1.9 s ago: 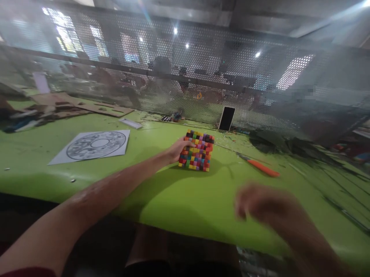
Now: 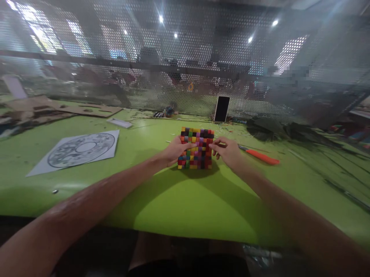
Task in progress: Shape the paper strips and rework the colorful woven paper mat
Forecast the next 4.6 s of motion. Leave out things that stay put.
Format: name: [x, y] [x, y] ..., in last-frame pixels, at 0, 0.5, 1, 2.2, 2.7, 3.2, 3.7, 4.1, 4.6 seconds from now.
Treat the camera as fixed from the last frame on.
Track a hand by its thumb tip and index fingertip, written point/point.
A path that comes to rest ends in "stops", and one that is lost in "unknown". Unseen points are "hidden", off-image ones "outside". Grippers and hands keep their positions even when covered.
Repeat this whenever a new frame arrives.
right hand: [207, 144]/[213, 147] [206, 145]/[211, 150] [207, 145]/[210, 149] [206, 145]/[209, 150] [204, 148]/[207, 150] [206, 149]/[204, 147] [207, 149]/[207, 147] [205, 150]/[203, 148] [207, 148]/[207, 145]

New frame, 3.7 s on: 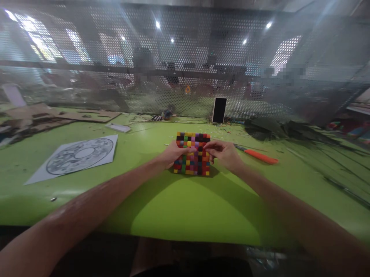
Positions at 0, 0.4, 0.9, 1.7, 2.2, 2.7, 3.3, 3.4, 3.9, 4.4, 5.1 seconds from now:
colorful woven paper mat: [193, 154] [193, 155] [194, 154] [196, 153] [198, 154] [198, 154] [199, 155] [199, 155] [200, 156] stops
left hand: [197, 150]/[195, 144] [200, 151]/[197, 145] [199, 150]/[197, 144] [202, 156]/[200, 146] [203, 155]/[200, 147] [203, 154]/[200, 148] [204, 153]/[201, 148] [204, 153]/[201, 148] stops

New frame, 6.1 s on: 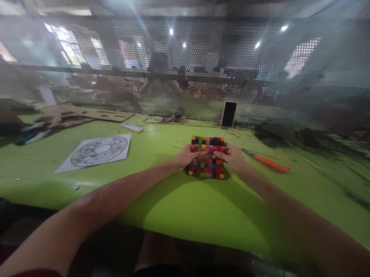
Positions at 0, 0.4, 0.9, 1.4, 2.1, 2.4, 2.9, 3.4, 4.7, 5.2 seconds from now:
colorful woven paper mat: [207, 157] [204, 148] [196, 168] [195, 169] [193, 161] [179, 139] [186, 140] [197, 156] [206, 156] [208, 163]
thin wooden stick: [179, 146] [187, 148] [196, 150] [201, 152] [213, 145] [219, 142] [228, 144] [230, 177] stops
left hand: [210, 153]/[207, 150] [202, 143]/[202, 141] [186, 135]/[185, 139] [189, 149]/[188, 151] [195, 154]/[193, 150] [180, 133]/[179, 131] [188, 141]/[186, 132] [198, 149]/[199, 146] [204, 148]/[200, 143] [209, 154]/[207, 156]

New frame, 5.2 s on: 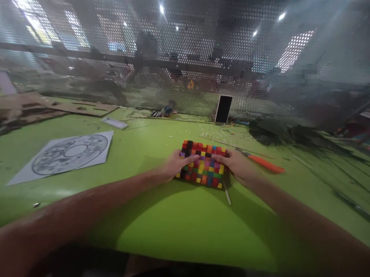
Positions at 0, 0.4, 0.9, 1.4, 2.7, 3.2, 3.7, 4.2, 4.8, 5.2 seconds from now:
colorful woven paper mat: [201, 164] [202, 169] [201, 168] [204, 167] [206, 172] [198, 164] [190, 170] [193, 198] [187, 202] [191, 202]
left hand: [201, 156]/[199, 157] [201, 161]/[198, 161] [200, 161]/[199, 160] [200, 161]/[200, 161] [199, 160]/[199, 161] [194, 154]/[193, 155] [200, 165]/[196, 164] [195, 182]/[197, 178] [188, 186]/[192, 178] [199, 175]/[196, 178]
right hand: [210, 156]/[212, 154] [210, 161]/[211, 164] [214, 157]/[213, 156] [217, 155]/[220, 155] [218, 155]/[225, 157] unknown

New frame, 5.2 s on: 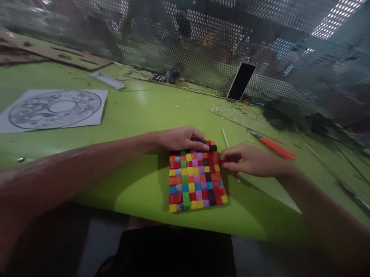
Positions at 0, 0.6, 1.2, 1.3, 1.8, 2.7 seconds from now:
colorful woven paper mat: [197, 177] [206, 147] [210, 108] [212, 113] [208, 121] [204, 119]
red paper strip: [221, 162] [224, 127] [206, 115] [203, 113] [189, 103] hidden
left hand: [209, 151]/[204, 155] [205, 126]/[201, 134] [209, 134]/[204, 122] [209, 135]/[205, 123] [201, 121]/[196, 122] [198, 123]/[196, 118]
right hand: [221, 167]/[225, 171] [231, 134]/[228, 132] [223, 130]/[221, 124] [224, 130]/[224, 129] [229, 147]/[228, 149] [235, 132]/[234, 130]

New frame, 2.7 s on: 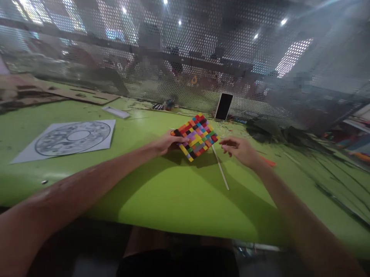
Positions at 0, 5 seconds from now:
colorful woven paper mat: [195, 138] [188, 147]
left hand: [190, 141]/[188, 137] [187, 144]/[188, 149]

